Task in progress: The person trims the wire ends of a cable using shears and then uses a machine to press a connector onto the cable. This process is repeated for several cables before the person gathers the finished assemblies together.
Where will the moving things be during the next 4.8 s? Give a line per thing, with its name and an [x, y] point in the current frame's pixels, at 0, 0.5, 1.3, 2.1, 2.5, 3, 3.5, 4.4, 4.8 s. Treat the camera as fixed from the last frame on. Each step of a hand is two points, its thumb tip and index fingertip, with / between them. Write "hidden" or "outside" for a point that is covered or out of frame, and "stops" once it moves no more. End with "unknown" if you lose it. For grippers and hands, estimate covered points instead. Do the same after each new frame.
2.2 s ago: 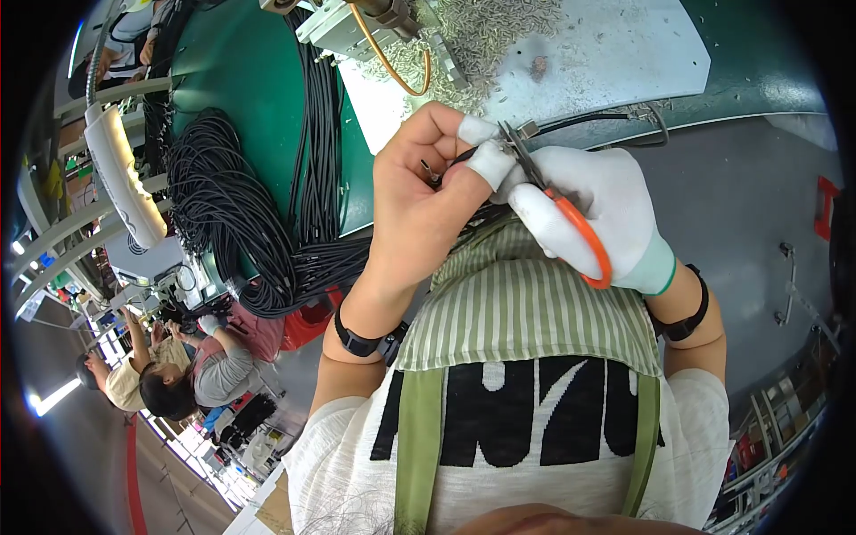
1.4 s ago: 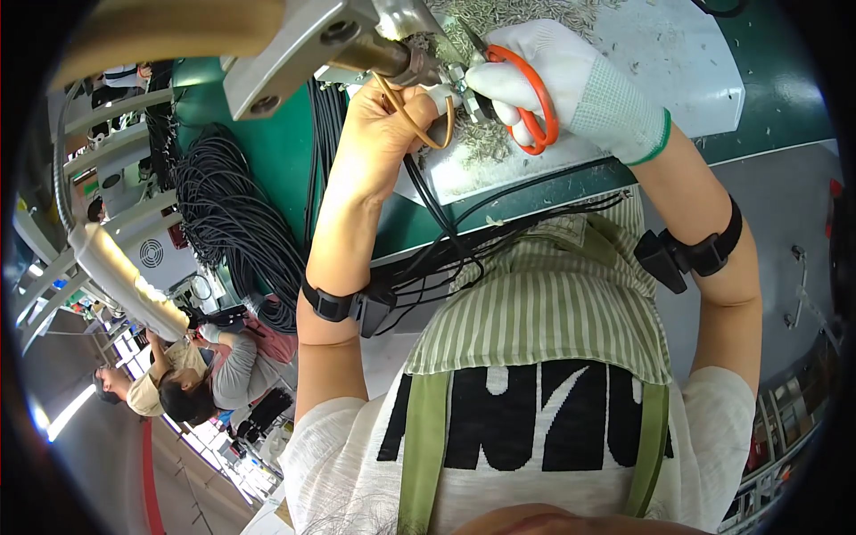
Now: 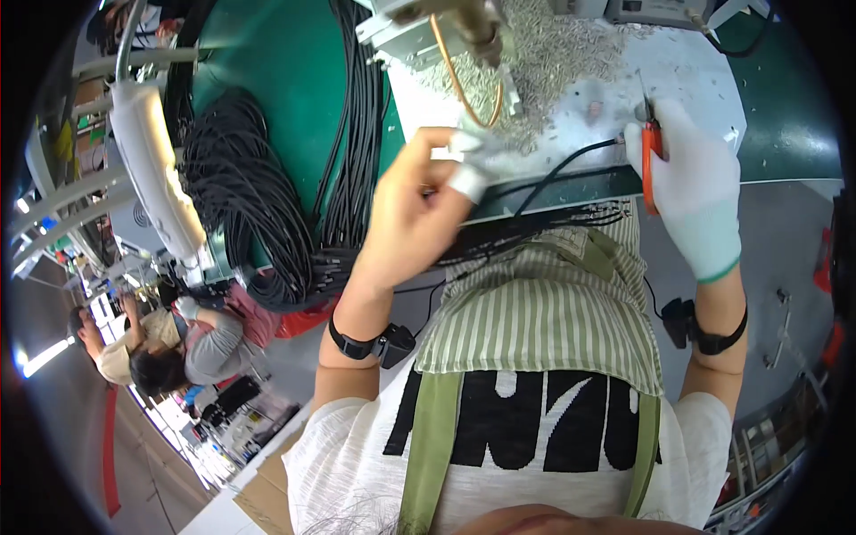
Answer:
orange-handled shears: [650, 144] [602, 195] [588, 211] [567, 240] [569, 240] [567, 232] [553, 92] [537, 98] [537, 91]
black cable with connector: [431, 193] [497, 212] [482, 200] [479, 204] [482, 189] [487, 182] [454, 200] [446, 213] [448, 212]
left hand: [478, 182]/[465, 144] [522, 241]/[527, 181] [515, 198]/[509, 172] [520, 197]/[510, 172] [525, 193]/[511, 163] [524, 183]/[514, 153] [461, 95]/[470, 89] [470, 122]/[468, 112] [468, 116]/[466, 98]
right hand: [622, 133]/[639, 121] [564, 187]/[575, 195] [560, 200]/[569, 184] [544, 233]/[551, 223] [536, 234]/[557, 226] [531, 219]/[535, 212] [518, 77]/[537, 105] [511, 125]/[522, 118] [502, 101]/[518, 117]

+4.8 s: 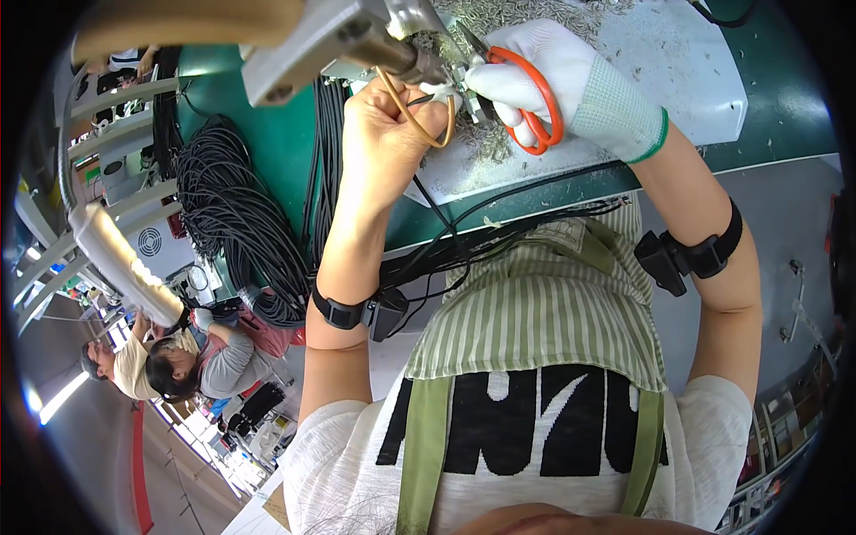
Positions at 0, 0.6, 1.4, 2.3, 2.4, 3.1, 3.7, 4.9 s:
orange-handled shears: [514, 78] [667, 176] [530, 183] [551, 151] [553, 153] [567, 183] [536, 206] [575, 214]
black cable with connector: [436, 211] [488, 151] hidden hidden hidden hidden hidden hidden
bundle of black cables: [468, 249] [469, 223] [488, 221] [237, 173] [251, 188] stops
bundle of black cables with metal plugs: [326, 154] [326, 154] [326, 154] [326, 154] [326, 154] [317, 154] [309, 165] [493, 244]
left hand: [447, 110]/[443, 92] [463, 258]/[474, 235] [472, 242]/[467, 219] [299, 81]/[270, 95] [339, 67]/[301, 71] [342, 50]/[342, 50] [352, 15]/[353, 10] [580, 210]/[597, 181]
right hand: [476, 93]/[496, 106] [656, 159]/[657, 146] [515, 165]/[505, 141] [529, 153]/[525, 145] [532, 156]/[528, 147] [550, 182]/[544, 171] [524, 205]/[519, 190] [559, 207]/[549, 137]

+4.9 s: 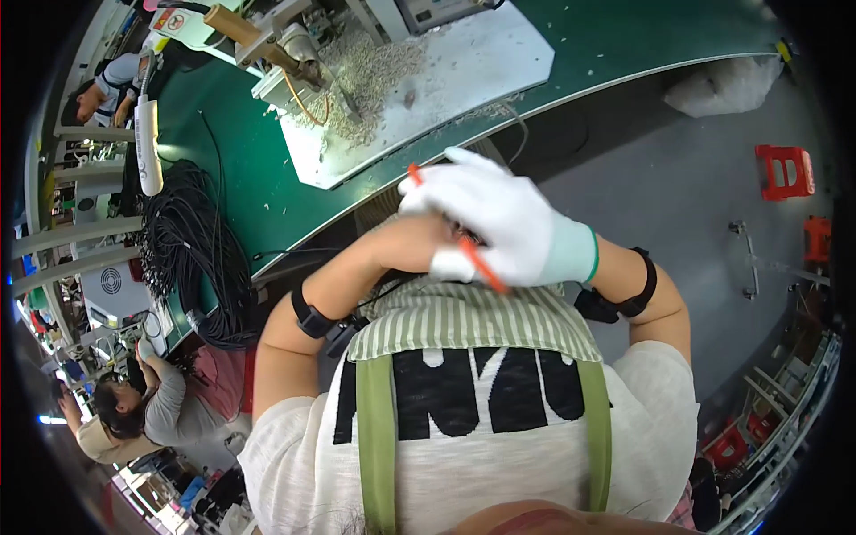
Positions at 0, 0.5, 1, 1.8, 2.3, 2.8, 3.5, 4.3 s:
orange-handled shears: [465, 246] [466, 175] [474, 163] [469, 188] [473, 200] [446, 205] [439, 123] [412, 103]
bundle of black cables with metal plugs: [388, 284] [393, 224] [392, 216] [364, 189] [369, 198] [362, 198] [341, 183] [354, 167]
left hand: [484, 251]/[497, 219] [436, 232]/[430, 206] [424, 209]/[416, 175] [420, 186]/[406, 171] [413, 173]/[397, 152] [401, 186]/[389, 166] [359, 144]/[356, 144] [370, 135]/[365, 128]
right hand: [449, 241]/[434, 174] [438, 184]/[446, 192] [445, 161]/[451, 173] [456, 177]/[458, 153] [451, 198]/[463, 189] [426, 193]/[435, 188] [403, 121]/[419, 145] [384, 109]/[396, 124]

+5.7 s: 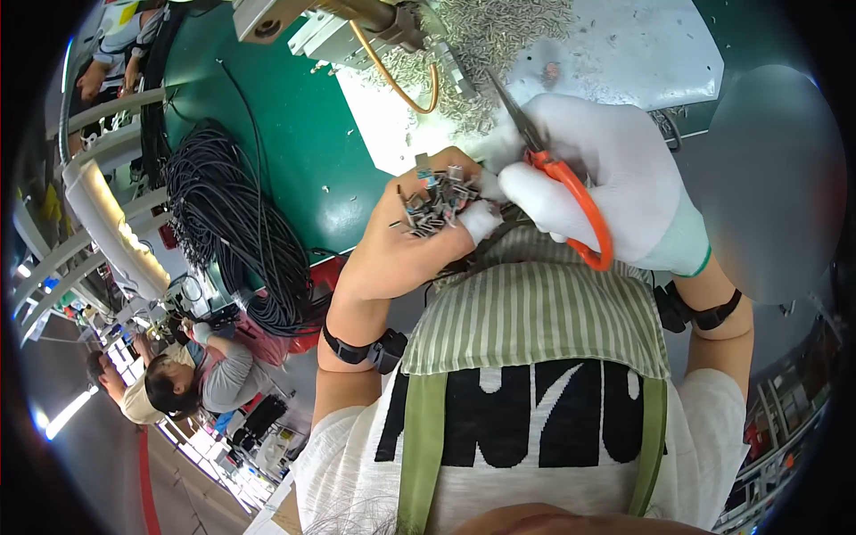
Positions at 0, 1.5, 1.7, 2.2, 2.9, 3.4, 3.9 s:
orange-handled shears: [551, 169] [543, 208] [545, 212] [543, 215] [544, 199] [504, 63] [507, 60]
bundle of black cables with metal plugs: [437, 203] [406, 184] [421, 182] [425, 209] [410, 168] [420, 189] [423, 194]
left hand: [495, 228]/[496, 191] [475, 174]/[461, 146] [484, 170]/[466, 143] [474, 182]/[455, 140] [454, 157]/[441, 145] [429, 87]/[421, 96] [432, 91]/[432, 95]
right hand: [517, 188]/[516, 166] [531, 169]/[534, 141] [529, 196]/[531, 176] [503, 210]/[533, 205] [506, 180]/[517, 180] [462, 62]/[485, 88] [467, 57]/[489, 91]

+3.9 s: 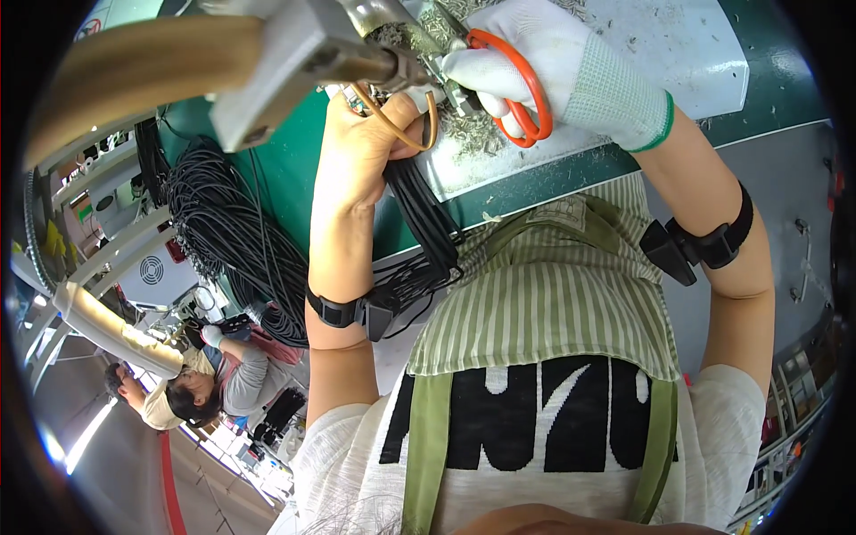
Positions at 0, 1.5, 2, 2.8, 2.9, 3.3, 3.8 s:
orange-handled shears: [498, 60] [525, 213] [559, 218] [549, 224] [551, 219] [539, 234] [540, 213]
bundle of black cables with metal plugs: [419, 207] [449, 227] [434, 251] [411, 202] [409, 201] [397, 214] [398, 181]
left hand: [420, 97]/[421, 100] [510, 222]/[479, 146] [486, 225]/[468, 191] [479, 186]/[460, 152] [478, 181]/[456, 148] [467, 191]/[448, 159] [465, 174]/[455, 158]
right hand: [451, 61]/[480, 96] [526, 198]/[538, 178] [533, 197]/[556, 180] [548, 185]/[558, 164] [545, 198]/[555, 181] [499, 235]/[528, 218] [496, 213]/[509, 206]

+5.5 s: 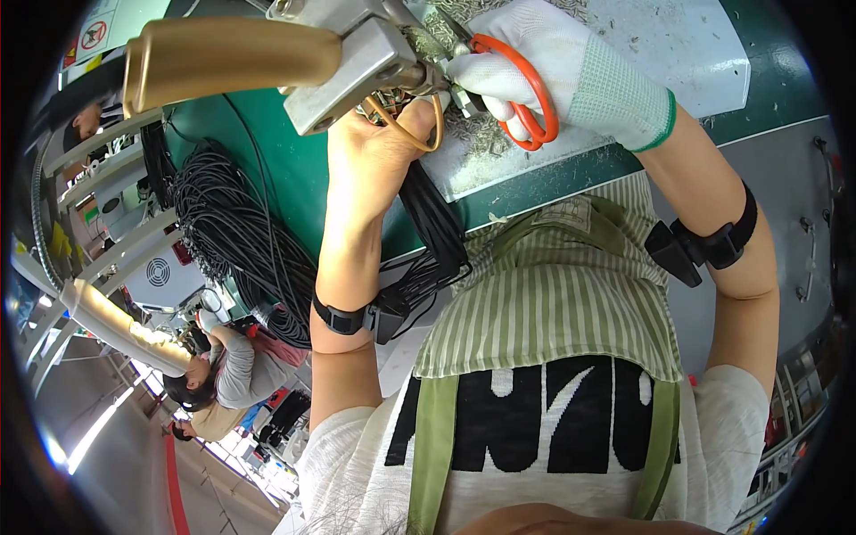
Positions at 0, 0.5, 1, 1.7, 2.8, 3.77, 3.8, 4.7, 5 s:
orange-handled shears: [500, 64] [495, 63] [499, 55] [502, 57] [582, 260] [575, 188] [581, 185] [573, 230] [569, 230]
bundle of black cables with metal plugs: [431, 211] [433, 210] [432, 207] [432, 206] [414, 227] [453, 224] [454, 225] [424, 197] [462, 231]
left hand: [431, 93]/[419, 102] [431, 98]/[427, 98] [430, 89]/[429, 92] [433, 83]/[424, 95] [472, 210]/[452, 185] [514, 228]/[497, 180] [512, 225]/[496, 179] [495, 181]/[483, 155] [501, 185]/[494, 164]
right hand: [451, 68]/[479, 97] [449, 67]/[480, 98] [449, 61]/[483, 93] [456, 65]/[481, 96] [545, 278]/[558, 270] [544, 194]/[548, 182] [547, 190]/[550, 181] [570, 193]/[578, 166] [543, 216]/[549, 199]

